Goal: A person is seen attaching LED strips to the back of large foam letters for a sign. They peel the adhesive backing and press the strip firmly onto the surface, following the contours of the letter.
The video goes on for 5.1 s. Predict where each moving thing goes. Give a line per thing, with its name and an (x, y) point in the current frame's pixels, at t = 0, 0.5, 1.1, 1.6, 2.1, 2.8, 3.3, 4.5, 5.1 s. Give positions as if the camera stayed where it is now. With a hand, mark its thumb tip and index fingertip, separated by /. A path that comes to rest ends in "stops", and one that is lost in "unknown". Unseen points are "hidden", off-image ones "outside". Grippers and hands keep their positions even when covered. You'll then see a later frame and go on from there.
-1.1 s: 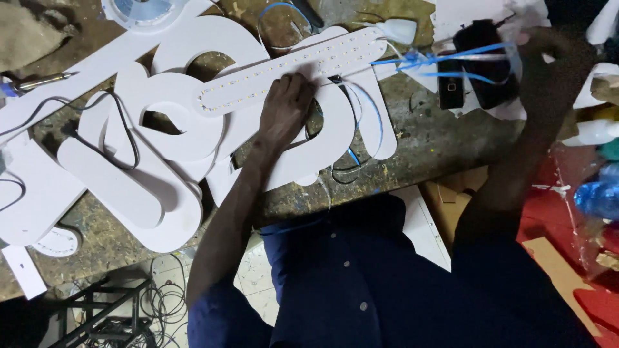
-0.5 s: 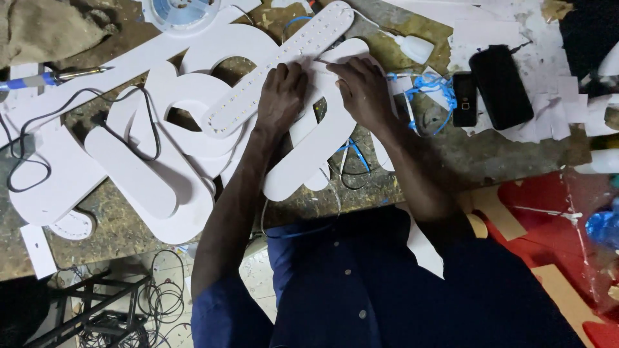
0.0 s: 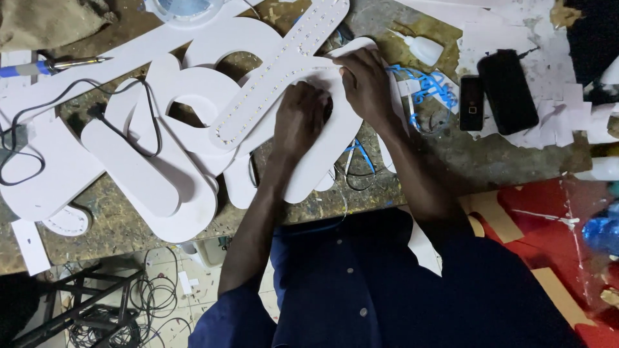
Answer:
left hand: (322, 98)/(326, 103) (336, 125)/(337, 106) (340, 119)/(339, 106) (333, 106)/(329, 84) (345, 111)/(337, 94) (331, 129)/(347, 109) (334, 124)/(337, 113) (298, 110)/(265, 71) (277, 112)/(259, 83)
right hand: (344, 69)/(333, 59) (346, 67)/(340, 69) (341, 81)/(336, 65) (339, 69)/(335, 70) (337, 71)/(336, 76) (339, 73)/(335, 76) (338, 77)/(335, 77) (352, 155)/(337, 154) (344, 74)/(334, 69)

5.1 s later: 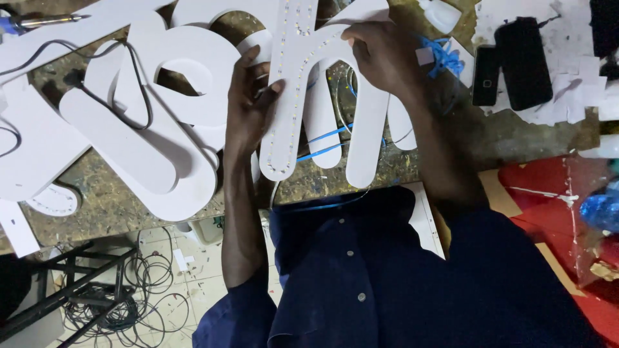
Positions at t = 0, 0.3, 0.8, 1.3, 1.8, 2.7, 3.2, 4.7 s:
white foam letter h: (317, 48) (308, 48) (305, 55) (309, 54) stops
white LED strip: (317, 44) (311, 48) (306, 55) (308, 52) stops
left hand: (280, 83)/(260, 49) (272, 84)/(267, 63) (258, 82)/(267, 68) (261, 83)/(267, 68) (267, 84)/(270, 69) stops
right hand: (352, 41)/(342, 35) (329, 40)/(322, 31) (303, 117)/(277, 109) (304, 146)/(280, 140) stops

